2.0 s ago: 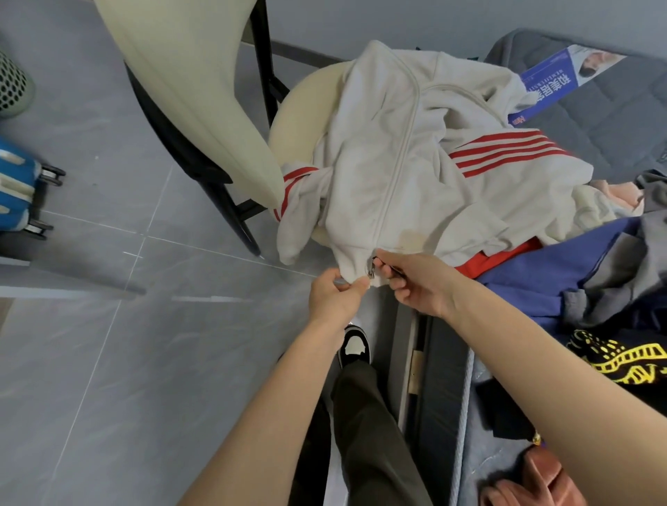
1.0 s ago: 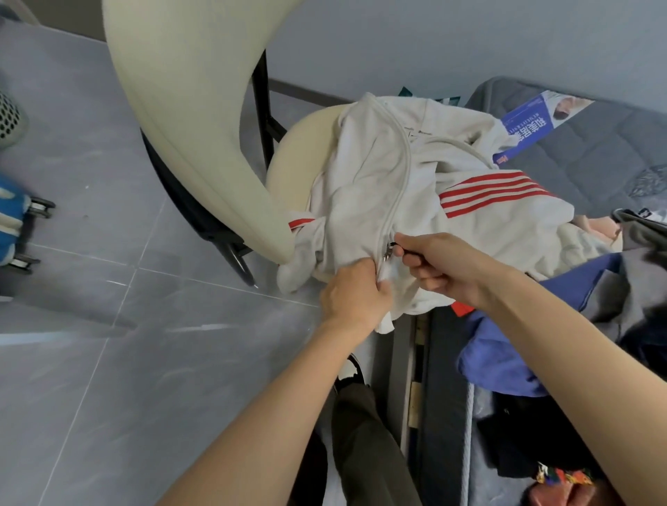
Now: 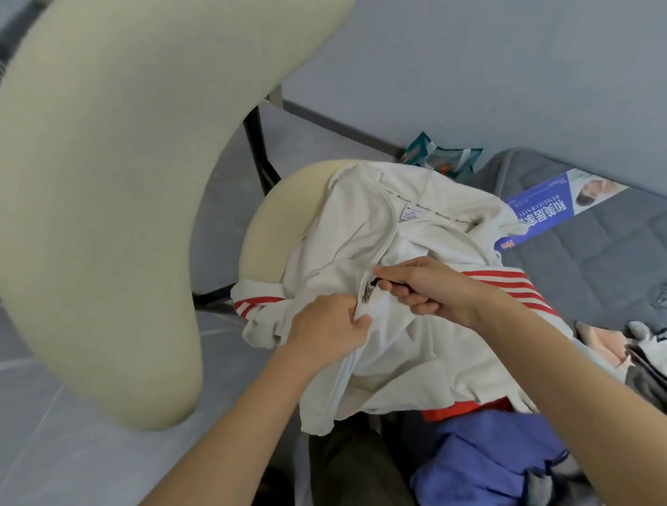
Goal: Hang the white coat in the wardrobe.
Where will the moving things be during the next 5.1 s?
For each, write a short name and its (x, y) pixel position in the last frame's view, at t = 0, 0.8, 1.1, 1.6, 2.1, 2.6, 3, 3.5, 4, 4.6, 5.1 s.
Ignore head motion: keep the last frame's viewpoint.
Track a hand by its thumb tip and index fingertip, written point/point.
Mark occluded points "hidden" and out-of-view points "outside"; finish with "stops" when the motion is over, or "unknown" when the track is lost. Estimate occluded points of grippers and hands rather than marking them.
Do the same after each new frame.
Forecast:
white zip hoodie with red stripes: (380, 292) (381, 303) (384, 298) (378, 301) (382, 317) (380, 299) (375, 311) stops
left hand: (366, 313)/(347, 325) (392, 276)/(375, 285) (374, 308)/(373, 319) (399, 242)/(371, 243) (382, 293)/(364, 298) (368, 249)/(359, 224) (222, 437)/(246, 334) unknown
right hand: (370, 270)/(388, 290) (407, 238)/(416, 260) (431, 201)/(430, 218) (414, 208)/(421, 222) (403, 255)/(401, 275) (428, 262)/(432, 254) (358, 459)/(338, 438) unknown

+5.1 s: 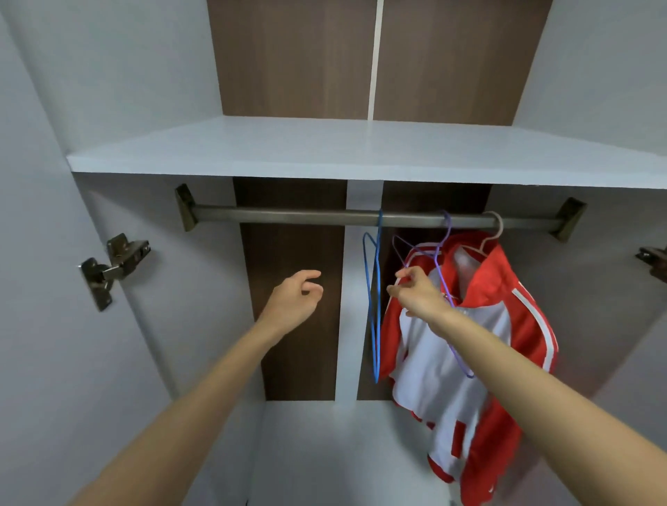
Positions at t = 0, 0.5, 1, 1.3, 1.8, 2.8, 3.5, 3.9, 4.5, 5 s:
blue hanger: (374, 292) (390, 280) (406, 272) (416, 287) outside hidden hidden hidden hidden hidden
left hand: (321, 287)/(320, 272) (345, 264)/(343, 245) (369, 260)/(363, 231) (371, 272)/(368, 237) (553, 482)/(524, 466) unknown
right hand: (388, 286)/(394, 277) (386, 253)/(383, 249) (400, 234)/(395, 234) (416, 265)/(408, 275) outside unknown

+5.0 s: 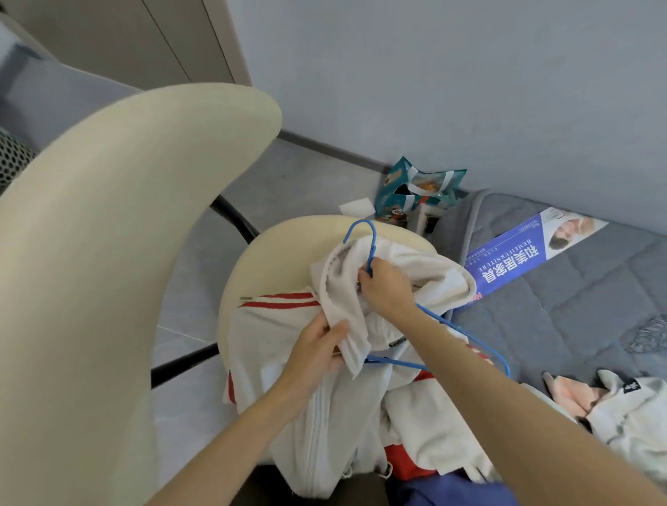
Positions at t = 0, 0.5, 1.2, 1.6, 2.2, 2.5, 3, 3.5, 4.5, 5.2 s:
white zip hoodie with red stripes: (339, 381) (340, 383) (325, 367) (331, 369) (329, 367) (342, 366) (342, 366) (335, 355) (340, 361) (345, 361)
blue hanger: (386, 329) (410, 316) (340, 288) (351, 285) (349, 264) (345, 276) (344, 274) (337, 268) stops
left hand: (346, 321)/(356, 302) (350, 296)/(356, 297) (303, 292)/(296, 250) (328, 337)/(328, 322) (324, 288)/(318, 298) (328, 307)/(322, 310) (337, 338)/(332, 343) (287, 245)/(291, 226) (304, 364)/(311, 339) (330, 348)/(317, 354)
right hand: (365, 267)/(368, 281) (414, 263)/(408, 273) (341, 258)/(337, 238) (372, 346)/(355, 333) (383, 337)/(373, 314) (427, 363)/(430, 350) (412, 320)/(402, 300) (381, 329)/(377, 310) (319, 332)/(326, 339) (313, 328)/(317, 343)

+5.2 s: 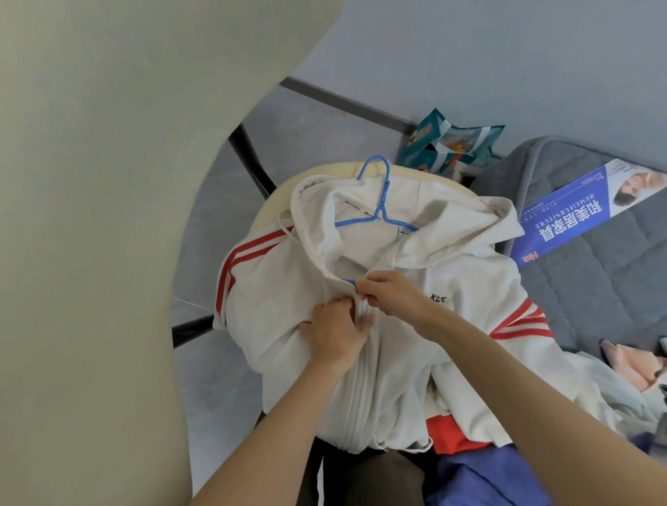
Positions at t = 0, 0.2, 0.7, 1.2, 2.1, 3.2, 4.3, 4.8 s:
white zip hoodie with red stripes: (375, 329) (374, 328) (369, 329) (358, 325) outside hidden hidden hidden
blue hanger: (380, 217) (380, 217) (380, 217) (366, 226) hidden hidden hidden hidden
left hand: (371, 309)/(356, 316) (363, 313)/(355, 319) (360, 333)/(346, 333) (312, 250)/(319, 250) unknown
right hand: (358, 284)/(365, 299) (368, 257)/(372, 274) (391, 220)/(390, 210) (371, 226)/(374, 233) unknown

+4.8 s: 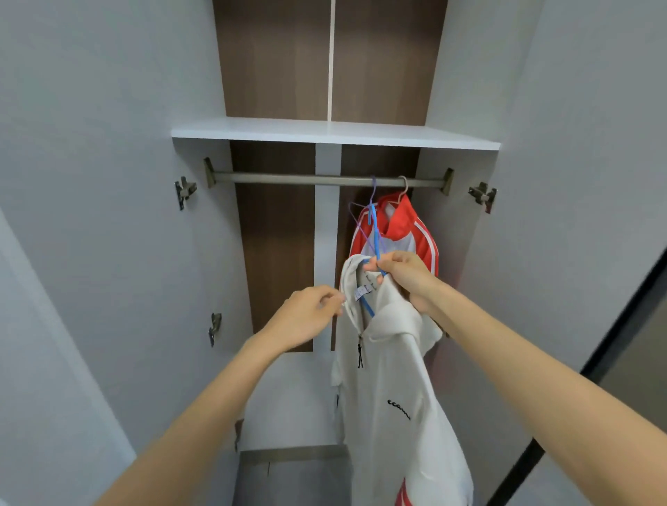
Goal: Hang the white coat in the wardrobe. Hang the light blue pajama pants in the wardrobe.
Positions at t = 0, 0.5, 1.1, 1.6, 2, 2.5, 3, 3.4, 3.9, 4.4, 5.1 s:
white zip hoodie with red stripes: (394, 391) (327, 293) (324, 271) (335, 263) (331, 267) (320, 278) (320, 278) (320, 278) hidden hidden hidden
blue hanger: (375, 271) (330, 205) (322, 199) (324, 197) (324, 197) (324, 197) (324, 197) hidden hidden hidden hidden
purple hanger: (365, 217) (365, 217) (365, 217) (365, 217) (373, 229) (380, 225) (407, 291) (466, 417) outside hidden hidden
left hand: (342, 295)/(348, 302) (347, 242)/(334, 241) (330, 230)/(323, 230) (343, 221)/(324, 206) (337, 224)/(325, 207) (344, 217)/(341, 193) (384, 281)/(391, 262) (442, 366)/(432, 378) outside unknown
right hand: (368, 267)/(366, 268) (332, 214)/(330, 212) (326, 213)/(320, 205) (370, 197)/(367, 195) (371, 215)/(368, 210) (380, 207)/(378, 205) (420, 279)/(416, 275) (499, 408)/(489, 407) outside unknown

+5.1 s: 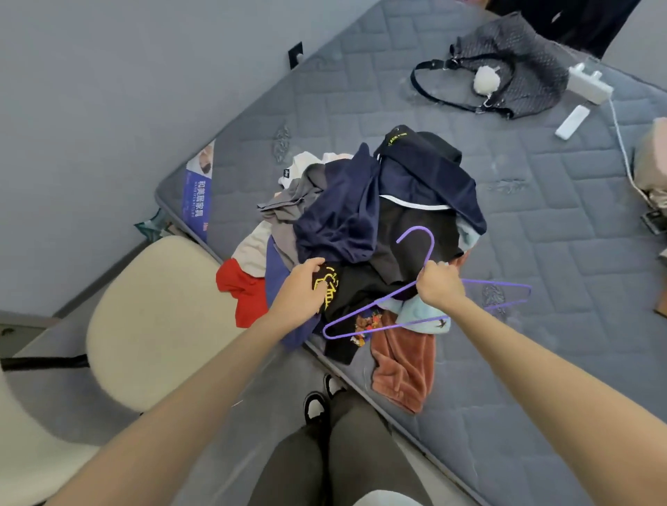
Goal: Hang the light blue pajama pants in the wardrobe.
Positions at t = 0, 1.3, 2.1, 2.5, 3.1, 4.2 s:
purple hanger: (427, 297) (412, 292) stops
navy garment with white-striped cuffs: (342, 214) (289, 183) (297, 207) (301, 224) (342, 231) (345, 233)
periwinkle blue garment with print: (277, 276) (277, 276) (277, 276) (277, 276) (277, 276) (281, 249)
cream garment: (253, 248) (253, 248) (253, 248) (253, 248) (253, 248) (260, 220)
left hand: (323, 279)/(322, 255) (207, 245)/(214, 250) (239, 254)/(238, 240) (233, 219)/(238, 206) (316, 248)/(327, 243) (268, 214)/(269, 211)
right hand: (425, 272)/(428, 273) (261, 179)/(255, 180) (293, 229)/(283, 211) (291, 212)/(285, 194) (311, 207)/(315, 195) (285, 225)/(290, 215)

